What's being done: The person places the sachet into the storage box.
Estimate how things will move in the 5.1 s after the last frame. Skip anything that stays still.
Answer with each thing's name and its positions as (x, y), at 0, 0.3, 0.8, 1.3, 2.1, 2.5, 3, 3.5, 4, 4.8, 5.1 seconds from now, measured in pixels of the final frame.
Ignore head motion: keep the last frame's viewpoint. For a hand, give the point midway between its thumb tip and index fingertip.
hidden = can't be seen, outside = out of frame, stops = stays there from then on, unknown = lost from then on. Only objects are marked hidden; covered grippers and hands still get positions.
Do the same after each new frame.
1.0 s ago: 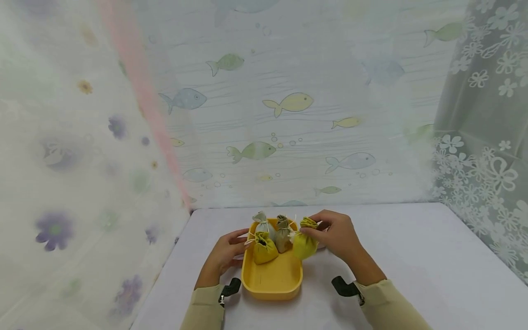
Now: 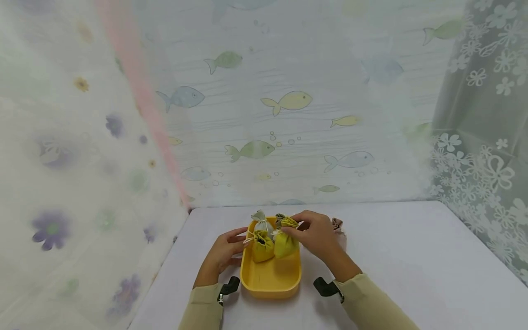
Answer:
yellow drawstring sachet: (285, 241) (284, 243) (285, 247) (285, 251) stops
right hand: (282, 226) (279, 228) (280, 232) (281, 235) (288, 239) (301, 234) (318, 223) (316, 225) (312, 234) (311, 239) (316, 237)

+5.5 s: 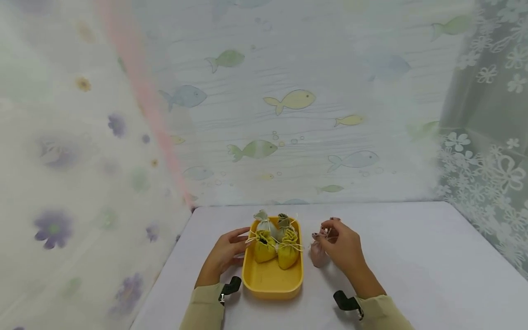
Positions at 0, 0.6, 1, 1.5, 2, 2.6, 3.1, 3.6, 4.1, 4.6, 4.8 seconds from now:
pink drawstring sachet: (318, 252) (318, 253) (317, 253) (314, 249) (313, 246) (306, 245) (293, 250) (276, 259) (264, 268) (263, 273) (262, 273)
right hand: (316, 232) (315, 236) (315, 234) (313, 231) (311, 227) (302, 228) (289, 234) (270, 242) (262, 251) (259, 256) (259, 259)

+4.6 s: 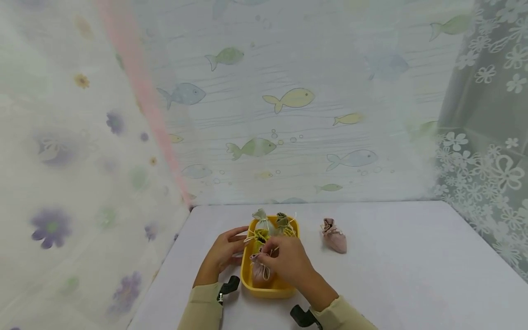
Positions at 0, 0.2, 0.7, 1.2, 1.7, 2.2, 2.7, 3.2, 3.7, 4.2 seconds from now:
right hand: (258, 255) (257, 258) (257, 258) (261, 257) (284, 240) (307, 228) (323, 219) (327, 223) (328, 226) (327, 232)

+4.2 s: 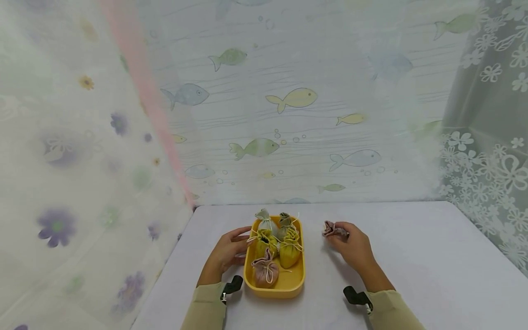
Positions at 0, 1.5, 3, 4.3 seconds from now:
pink drawstring sachet: (333, 234) (331, 243) (311, 251) (288, 266)
right hand: (330, 231) (331, 225) (310, 234) (285, 251)

